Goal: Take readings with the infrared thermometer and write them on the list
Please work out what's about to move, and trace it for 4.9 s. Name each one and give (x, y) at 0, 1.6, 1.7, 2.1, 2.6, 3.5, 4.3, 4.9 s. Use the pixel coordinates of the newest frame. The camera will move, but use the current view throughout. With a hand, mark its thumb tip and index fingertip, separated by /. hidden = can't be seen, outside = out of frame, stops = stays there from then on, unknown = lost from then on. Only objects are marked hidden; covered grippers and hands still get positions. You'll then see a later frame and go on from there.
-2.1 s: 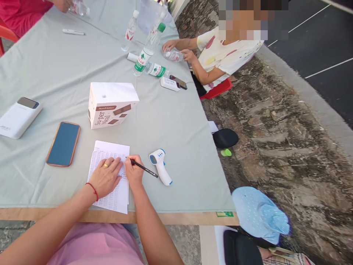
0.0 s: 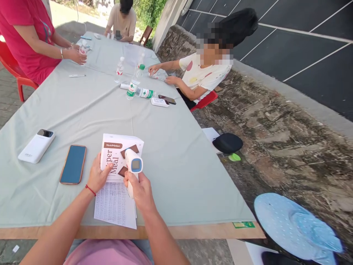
white and blue infrared thermometer: (133, 168) (183, 184) (181, 184) (158, 172) (160, 177) stops
black pen: (135, 176) (135, 176) (135, 176) (135, 176) (136, 178) (149, 178) (145, 178) (146, 178)
white and brown Super Meal box: (120, 157) (109, 119) (110, 120) (114, 124) stops
left hand: (112, 162)/(109, 153) (106, 128)/(100, 122) (105, 131)/(93, 122) (121, 189)/(124, 179) (123, 188)/(125, 178) (125, 190)/(127, 179) stops
right hand: (127, 172)/(125, 178) (173, 186)/(166, 188) (172, 185)/(165, 186) (156, 180)/(160, 173) (135, 171)/(133, 163) (133, 173)/(134, 173) (131, 174)/(130, 175) (132, 174)/(131, 175)

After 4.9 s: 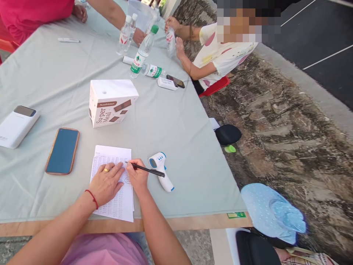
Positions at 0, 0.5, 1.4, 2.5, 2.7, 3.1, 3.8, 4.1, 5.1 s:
white and blue infrared thermometer: (161, 169) (161, 169) (161, 169) (161, 169) (156, 162) (169, 168) (133, 153) (145, 159) (181, 176)
black pen: (146, 169) (146, 170) (145, 169) (132, 172) stops
white and brown Super Meal box: (113, 103) (113, 103) (113, 103) (113, 103) (109, 101) (120, 133) (117, 142) (116, 142) (113, 121)
left hand: (121, 181)/(125, 169) (121, 182)/(125, 169) (121, 181)/(125, 169) (103, 143)/(92, 127) (103, 120)/(89, 102) (102, 133)/(100, 128) (106, 146)/(103, 140) (106, 147)/(103, 141) (102, 131)/(96, 121)
right hand: (129, 163)/(129, 165) (129, 164)/(129, 167) (130, 164)/(129, 166) (149, 167)/(139, 156) (151, 168)/(161, 160) (158, 175)/(152, 176) (124, 159)/(122, 165) unknown

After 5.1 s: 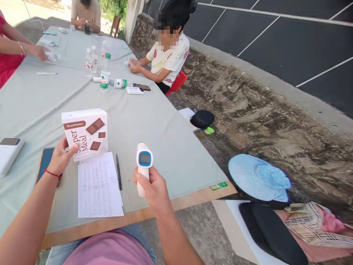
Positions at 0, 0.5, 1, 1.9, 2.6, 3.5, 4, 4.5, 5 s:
black pen: (119, 172) (119, 172) (119, 172) (125, 170) (128, 170) stops
white and brown Super Meal box: (86, 135) (89, 122) stops
left hand: (80, 145)/(77, 138) (85, 147)/(73, 136) (105, 195)/(108, 184) (110, 187)/(111, 175) stops
right hand: (135, 173)/(135, 173) (142, 170)/(142, 163) (126, 166)/(127, 161) (117, 165)/(114, 159) (115, 169)/(115, 169) stops

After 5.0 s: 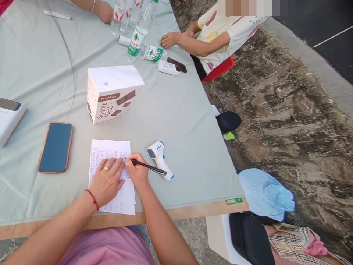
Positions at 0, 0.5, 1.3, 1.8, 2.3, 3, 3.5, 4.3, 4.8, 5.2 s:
white and blue infrared thermometer: (159, 158) (159, 158) (159, 158) (159, 158) (155, 151) (137, 146) (131, 143) (130, 144) (155, 147) (158, 153)
black pen: (147, 166) (146, 166) (148, 166) (148, 167) (135, 168) stops
white and brown Super Meal box: (114, 93) (114, 93) (114, 93) (114, 93) (109, 93) (114, 129) (112, 130) (112, 130) (114, 122) (112, 103)
left hand: (123, 178)/(125, 165) (123, 177)/(124, 164) (122, 177)/(124, 164) (122, 179)/(125, 165) (100, 121)/(84, 95) (95, 143)/(94, 130) (96, 142)/(96, 129) (101, 145)/(96, 131) (100, 139)/(92, 122) (100, 123)/(91, 105)
right hand: (128, 159)/(128, 161) (129, 159)/(129, 161) (130, 159)/(130, 161) (132, 158)/(131, 159) (150, 159)/(156, 148) (129, 157)/(128, 165) (122, 150)/(122, 159) (119, 150)/(120, 158) (153, 159)/(156, 149) (157, 162)/(160, 154)

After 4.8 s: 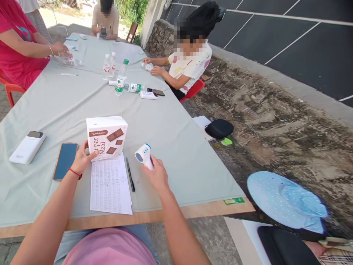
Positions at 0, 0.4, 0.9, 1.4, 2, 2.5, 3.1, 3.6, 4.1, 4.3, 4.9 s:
white and blue infrared thermometer: (145, 156) (151, 162) (144, 166) (148, 163) (156, 168) stops
black pen: (130, 174) (130, 174) (130, 174) (130, 174) (132, 175) (143, 175) (136, 172) (133, 170) (132, 169) stops
white and brown Super Meal box: (106, 138) (106, 127) stops
left hand: (100, 151)/(95, 140) (100, 141)/(94, 129) (99, 161)/(93, 147) (101, 161)/(96, 149) (118, 180)/(122, 175) stops
right hand: (144, 166)/(147, 158) (151, 170)/(154, 164) (143, 172)/(140, 166) (146, 169)/(147, 163) (130, 170)/(129, 163) (134, 166)/(130, 162) (125, 168)/(125, 168) (124, 169)/(125, 171) stops

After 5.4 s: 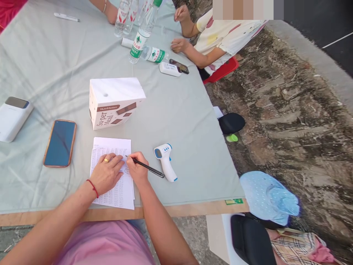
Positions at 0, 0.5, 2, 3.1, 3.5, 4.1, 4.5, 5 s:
white and blue infrared thermometer: (165, 160) (165, 160) (161, 151) (130, 139) (129, 137) (137, 132) (179, 176) (176, 170)
black pen: (146, 166) (144, 166) (147, 192) stops
white and brown Super Meal box: (115, 102) (115, 102) (110, 102) (110, 127) (110, 127) (104, 116) (103, 110) (105, 89)
left hand: (121, 170)/(124, 163) (121, 170)/(124, 164) (101, 125)/(89, 105) (96, 140)/(93, 128) (96, 140)/(94, 128) (94, 130)/(93, 123) (94, 125)/(91, 117) (98, 116)/(80, 101)
right hand: (128, 157)/(129, 159) (128, 157)/(129, 160) (153, 156)/(157, 147) (120, 146)/(119, 151) (120, 145)/(119, 149) (125, 144)/(124, 148) (161, 180)/(154, 177) (167, 179)/(163, 164)

